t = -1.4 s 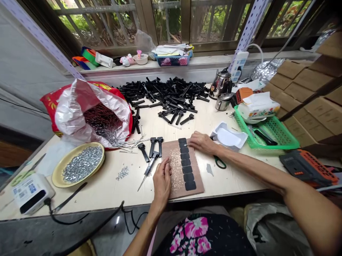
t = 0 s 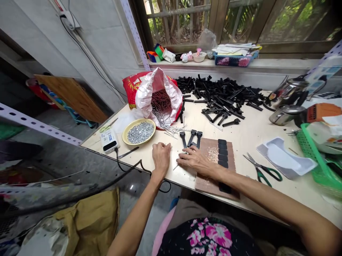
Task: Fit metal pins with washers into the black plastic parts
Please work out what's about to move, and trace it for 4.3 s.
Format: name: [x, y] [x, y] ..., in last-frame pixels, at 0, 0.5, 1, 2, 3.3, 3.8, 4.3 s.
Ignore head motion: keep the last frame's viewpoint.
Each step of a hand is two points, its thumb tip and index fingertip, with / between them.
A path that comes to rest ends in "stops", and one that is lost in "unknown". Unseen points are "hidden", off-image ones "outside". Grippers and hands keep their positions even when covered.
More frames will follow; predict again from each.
black plastic part with metal pin: [189, 151] [195, 141] [207, 145] [252, 159] [258, 166] hidden hidden
left hand: [170, 147]/[171, 146] [172, 141]/[174, 141] [185, 143]/[185, 143] [208, 148]/[206, 145] [210, 153]/[205, 144] [194, 150]/[190, 146] [165, 152]/[166, 150]
right hand: [185, 162]/[181, 163] [185, 145]/[179, 142] [195, 147]/[193, 145] [227, 150]/[224, 150] [232, 163]/[230, 165] unknown

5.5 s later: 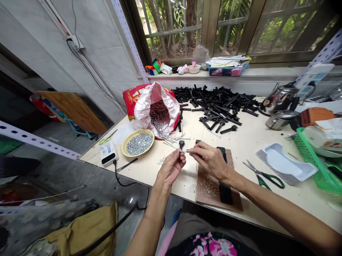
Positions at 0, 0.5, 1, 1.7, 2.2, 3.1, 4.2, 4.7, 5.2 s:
black plastic part with metal pin: [205, 154] [229, 159] [233, 164] [244, 171] [250, 173] [254, 149] [269, 183] outside hidden
left hand: [181, 150]/[180, 151] [191, 152]/[190, 152] [197, 152]/[197, 151] [212, 152]/[211, 152] [214, 150]/[215, 151] [211, 158]/[207, 153] [210, 159]/[209, 153] [210, 161]/[210, 155] [160, 164]/[160, 160]
right hand: [193, 154]/[187, 152] [203, 155]/[198, 156] [209, 157]/[203, 155] [222, 159]/[216, 157] [227, 161]/[222, 158] [235, 155]/[230, 157] [246, 185]/[240, 186] outside [195, 162]/[196, 165]

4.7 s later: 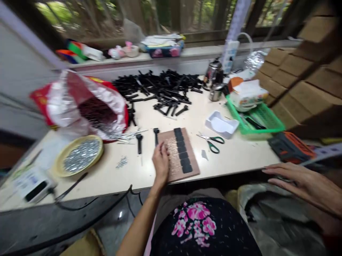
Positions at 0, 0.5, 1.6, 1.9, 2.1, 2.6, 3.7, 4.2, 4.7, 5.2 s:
black plastic part with metal pin: [157, 137] [155, 138] [156, 136] [156, 142] [159, 142] [175, 141] [202, 126] [204, 138] [206, 139] [199, 144]
left hand: [163, 147]/[163, 142] [109, 173]/[110, 168] [123, 149]/[124, 148] [124, 147]/[126, 145] [125, 147]/[127, 145] [137, 146]/[138, 143] [169, 143]/[169, 140] [167, 143]/[168, 141] [170, 150]/[172, 149] [168, 145]/[168, 145]
right hand: [271, 180]/[264, 172] [151, 153]/[154, 156] [136, 137]/[131, 138] [137, 147]/[132, 148] [139, 147]/[135, 148] [146, 144]/[146, 147] [185, 130]/[184, 132] [187, 142]/[187, 145] [187, 141]/[185, 142] [178, 146]/[175, 146]

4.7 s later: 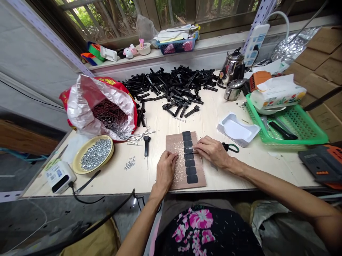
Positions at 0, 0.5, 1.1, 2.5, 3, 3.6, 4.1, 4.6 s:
black plastic part with metal pin: [219, 147] [210, 154] [212, 155] [208, 164] [213, 153] [222, 155] [222, 153] [208, 134]
left hand: [178, 157]/[180, 155] [175, 152]/[176, 152] [175, 153]/[175, 151] [170, 151]/[166, 144] [168, 151]/[164, 144] [189, 160]/[188, 153] [192, 161]/[187, 151] [175, 161]/[166, 151]
right hand: [197, 149]/[194, 149] [186, 154]/[183, 154] [186, 154]/[184, 154] [193, 156]/[194, 159] [193, 166]/[195, 169] [211, 157]/[211, 159] [201, 153]/[202, 153] [193, 134]/[193, 134]

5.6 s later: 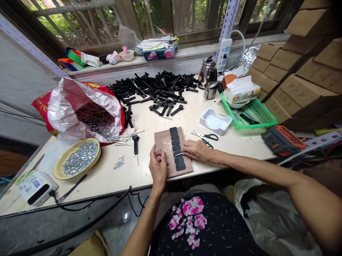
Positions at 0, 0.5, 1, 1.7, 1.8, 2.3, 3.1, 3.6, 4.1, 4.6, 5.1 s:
black plastic part with metal pin: [136, 144] [136, 144] [135, 146] [154, 143] [166, 141] [172, 143] [178, 144] [181, 146] [188, 142] [192, 142] [194, 142]
left hand: [164, 153]/[155, 145] [116, 163]/[108, 160] [116, 164]/[119, 162] [118, 153]/[122, 152] [121, 152]/[124, 152] [128, 151]/[132, 150] [135, 151]/[138, 149] [145, 146]/[148, 146] [156, 142]/[157, 145] [161, 138]/[163, 140] [163, 139]/[165, 139]
right hand: [184, 153]/[187, 154] [242, 174]/[233, 171] [130, 160]/[133, 164] [131, 150]/[128, 149] [133, 150]/[131, 149] [139, 150]/[138, 149] [147, 149]/[145, 150] [155, 147]/[153, 147] [164, 144]/[162, 144] [170, 140]/[167, 140] [171, 139]/[169, 139]

